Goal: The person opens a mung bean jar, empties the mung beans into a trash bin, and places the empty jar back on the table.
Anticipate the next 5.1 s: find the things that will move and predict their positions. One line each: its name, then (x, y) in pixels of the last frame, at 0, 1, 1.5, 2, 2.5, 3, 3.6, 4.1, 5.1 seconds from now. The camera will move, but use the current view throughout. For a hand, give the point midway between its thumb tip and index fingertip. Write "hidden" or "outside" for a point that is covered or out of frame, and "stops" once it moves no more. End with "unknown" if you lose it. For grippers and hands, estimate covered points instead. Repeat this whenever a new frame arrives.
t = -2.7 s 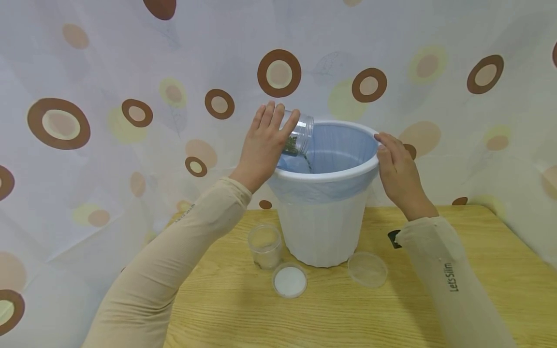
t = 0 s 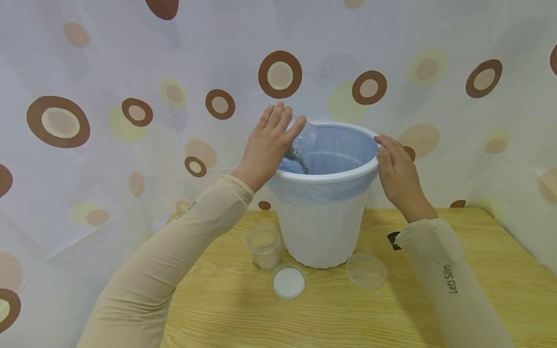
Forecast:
large clear plastic jar: (295, 137) (296, 140) (299, 140) (302, 138) (302, 136) (301, 137) (302, 140) (298, 129) (288, 124)
left hand: (296, 129) (297, 132) (302, 133) (306, 132) (303, 130) (301, 128) (304, 132) (295, 121) (293, 116)

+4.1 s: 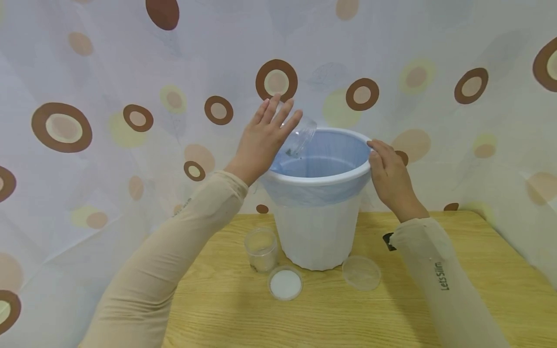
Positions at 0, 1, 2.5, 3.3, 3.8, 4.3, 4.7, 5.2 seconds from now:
large clear plastic jar: (293, 133) (284, 129) (281, 128) (286, 121) (289, 125) (293, 132) (299, 140) (305, 152)
left hand: (291, 126) (289, 122) (285, 133) (285, 131) (294, 132) (298, 138) (307, 146) (313, 158)

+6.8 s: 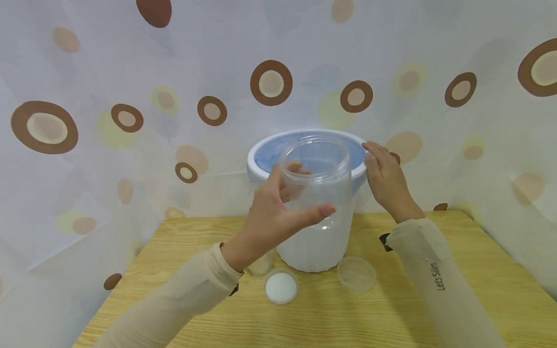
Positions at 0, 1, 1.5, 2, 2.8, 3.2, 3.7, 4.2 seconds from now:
large clear plastic jar: (317, 185) (330, 215) (330, 230) (327, 237) (329, 248) (329, 252) (328, 261) (329, 267)
left hand: (320, 189) (333, 219) (334, 232) (333, 238) (333, 251) (333, 254) (334, 262) (334, 268)

